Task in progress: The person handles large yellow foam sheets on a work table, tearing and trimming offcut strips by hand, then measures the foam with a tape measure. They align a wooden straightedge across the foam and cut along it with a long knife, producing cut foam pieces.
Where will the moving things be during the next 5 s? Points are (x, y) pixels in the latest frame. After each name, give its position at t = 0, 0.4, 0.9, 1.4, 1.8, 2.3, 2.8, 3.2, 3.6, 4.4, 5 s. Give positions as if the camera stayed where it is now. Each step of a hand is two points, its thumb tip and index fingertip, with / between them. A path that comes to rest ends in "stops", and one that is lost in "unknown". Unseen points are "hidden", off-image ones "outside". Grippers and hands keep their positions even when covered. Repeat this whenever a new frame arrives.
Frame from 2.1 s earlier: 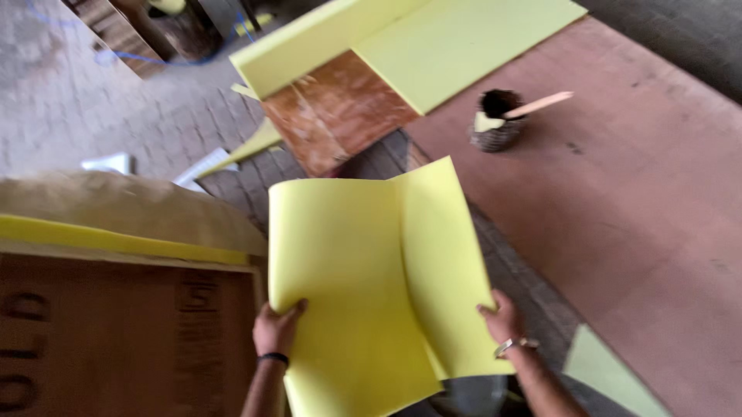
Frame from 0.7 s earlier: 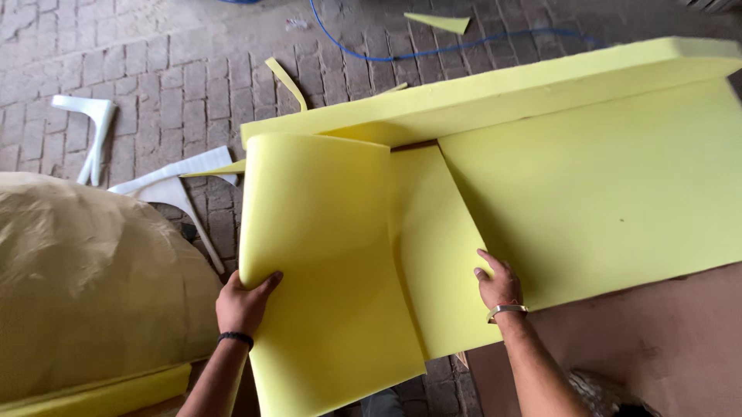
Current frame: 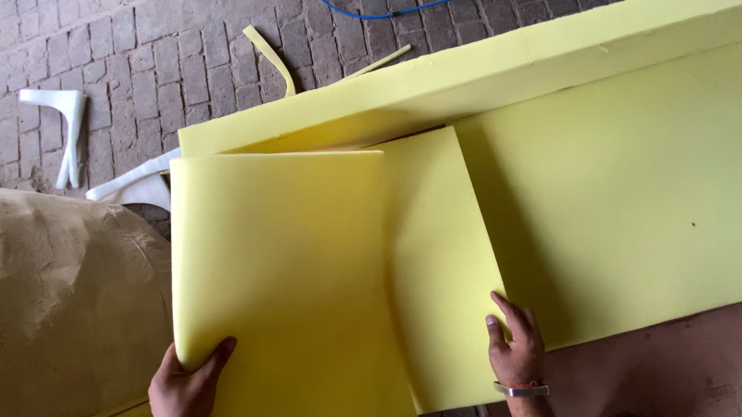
large yellow foam sheet: (325, 284) (328, 282) (324, 278) (330, 275) (324, 276) (312, 269) (306, 265) (312, 259) (316, 267) (319, 274) (312, 251)
left hand: (228, 339)/(211, 329) (243, 324)/(226, 320) (237, 337)/(221, 325) (249, 326)/(228, 320) (245, 320)/(228, 314) (233, 317)/(218, 310) (237, 319)/(221, 310) (234, 323)/(218, 305) (244, 327)/(229, 311) (240, 331)/(228, 313) (240, 324)/(225, 306)
right hand: (489, 315)/(495, 293) (480, 295)/(485, 272) (490, 306)/(497, 284) (484, 298)/(491, 276) (483, 291)/(490, 269) (483, 288)/(490, 268) (475, 292)/(483, 272) (487, 287)/(495, 278) (499, 338)/(526, 337) (504, 365)/(522, 373) (396, 305)/(412, 263)

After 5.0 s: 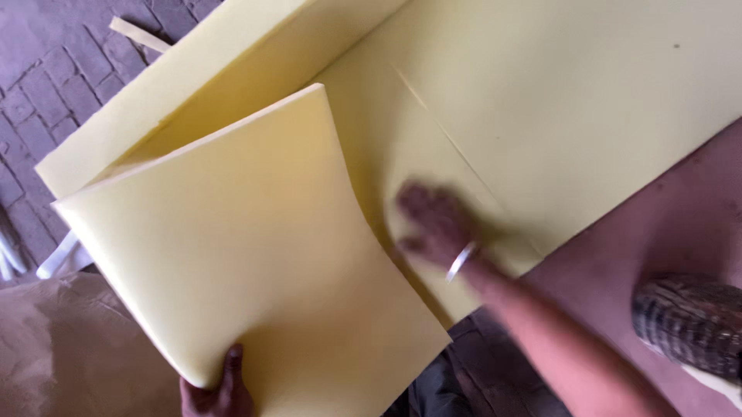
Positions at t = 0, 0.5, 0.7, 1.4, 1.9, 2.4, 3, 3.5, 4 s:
large yellow foam sheet: (278, 232) (318, 243) (331, 235) (244, 284) (301, 244) (276, 234) (300, 228) (296, 235) (328, 233)
left hand: (235, 339)/(211, 328) (249, 322)/(234, 314) (255, 314)/(245, 308) outside/(19, 405) (178, 206)/(149, 189) (148, 208)/(123, 226) (182, 202)/(170, 217) (186, 206)/(149, 199) (248, 208)/(213, 188)
right hand: (392, 250)/(392, 201) (406, 201)/(422, 156) (370, 217)/(368, 175) (225, 319)/(207, 274) (296, 166)/(300, 115) (299, 159)/(297, 125) (256, 181)/(246, 142) (227, 210)/(211, 165) (347, 113)/(355, 58)

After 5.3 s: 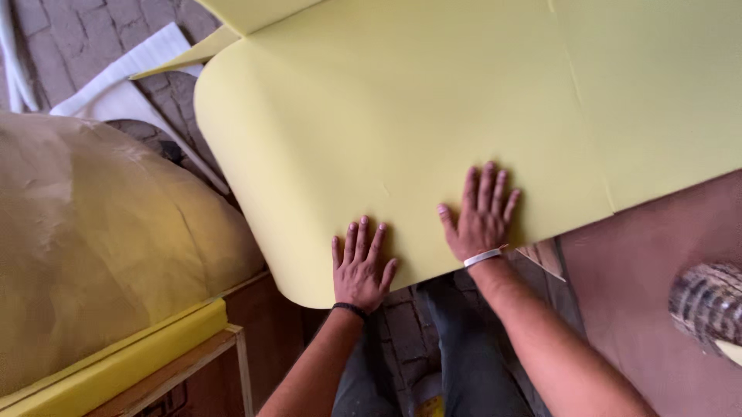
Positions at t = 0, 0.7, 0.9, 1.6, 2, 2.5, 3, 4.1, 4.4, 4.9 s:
left hand: (395, 260)/(380, 223) (313, 76)/(279, 41) (314, 78)/(281, 42) (447, 261)/(433, 210) (438, 255)/(427, 204) outside outside outside outside outside
right hand: (441, 202)/(477, 163) (335, 114)/(344, 63) (347, 122)/(360, 72) (506, 185)/(573, 159) (503, 253)/(538, 227) outside unknown

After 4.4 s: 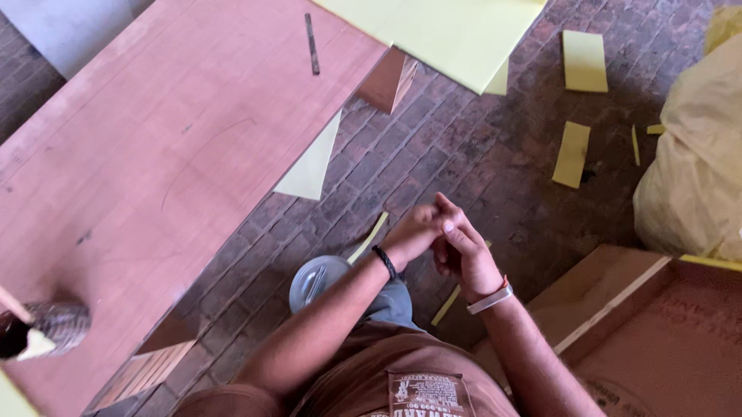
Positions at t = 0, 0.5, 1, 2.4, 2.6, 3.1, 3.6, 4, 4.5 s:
long flat steel blade: (312, 44) (312, 44) (312, 44) (291, 57) (282, 70) (253, 110) (281, 186) (245, 301) outside
left hand: (457, 212)/(455, 232) (402, 89)/(410, 98) outside (275, 99)/(270, 111) (287, 99)/(282, 113) (316, 136)/(308, 145) (369, 213)/(358, 216) (328, 303)/(319, 303) outside
right hand: (447, 219)/(440, 198) (401, 75)/(393, 78) (314, 43)/(310, 54) (291, 75)/(298, 74) (277, 88)/(277, 89) (284, 99)/(282, 109) (304, 157)/(305, 166) (272, 254)/(270, 267) (173, 410)/outside

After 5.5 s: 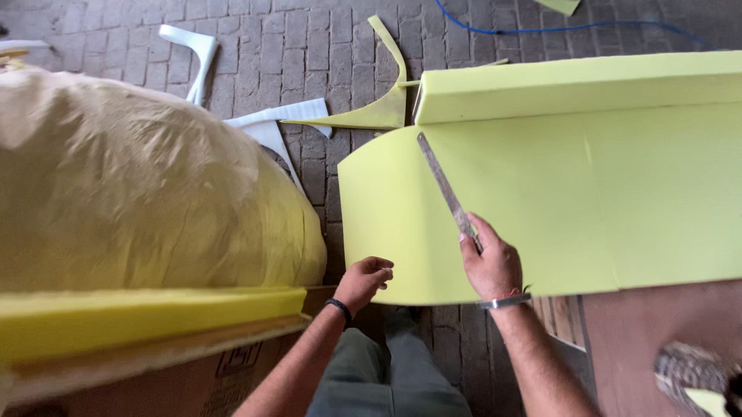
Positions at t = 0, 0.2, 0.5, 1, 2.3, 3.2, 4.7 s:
large yellow foam sheet: (475, 208) (475, 208) (475, 208) (463, 209) (505, 221) stops
yellow foam offcut: hidden hidden hidden hidden (358, 239) (345, 280) (367, 296)
long flat steel blade: (449, 192) (440, 151) (430, 136) (427, 133) (426, 188) (427, 226) (442, 297)
left hand: (389, 272)/(391, 267) (391, 231)/(388, 226) (397, 173)/(391, 166) (403, 159)/(398, 158) (411, 190)/(406, 194) (404, 233)/(392, 235) (377, 310)/(390, 295)
right hand: (464, 239)/(472, 217) (451, 182)/(456, 161) (440, 152)/(443, 140) (434, 140)/(435, 134) (430, 189)/(429, 193) (435, 229)/(434, 232) (453, 311)/(453, 309)

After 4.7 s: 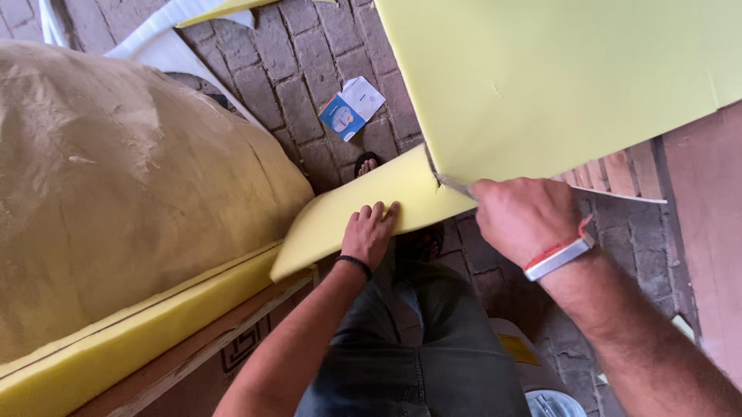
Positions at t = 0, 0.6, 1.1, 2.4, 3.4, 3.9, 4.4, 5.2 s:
yellow foam offcut: (365, 214) (353, 235) (505, 297) outside outside outside outside outside
long flat steel blade: (464, 189) (519, 278) outside outside outside outside outside outside
left hand: (382, 227)/(394, 203) (378, 252)/(397, 241) (520, 303)/(558, 302) outside outside outside outside outside
right hand: (486, 203)/(483, 199) (535, 291)/(532, 269) outside outside outside outside outside outside

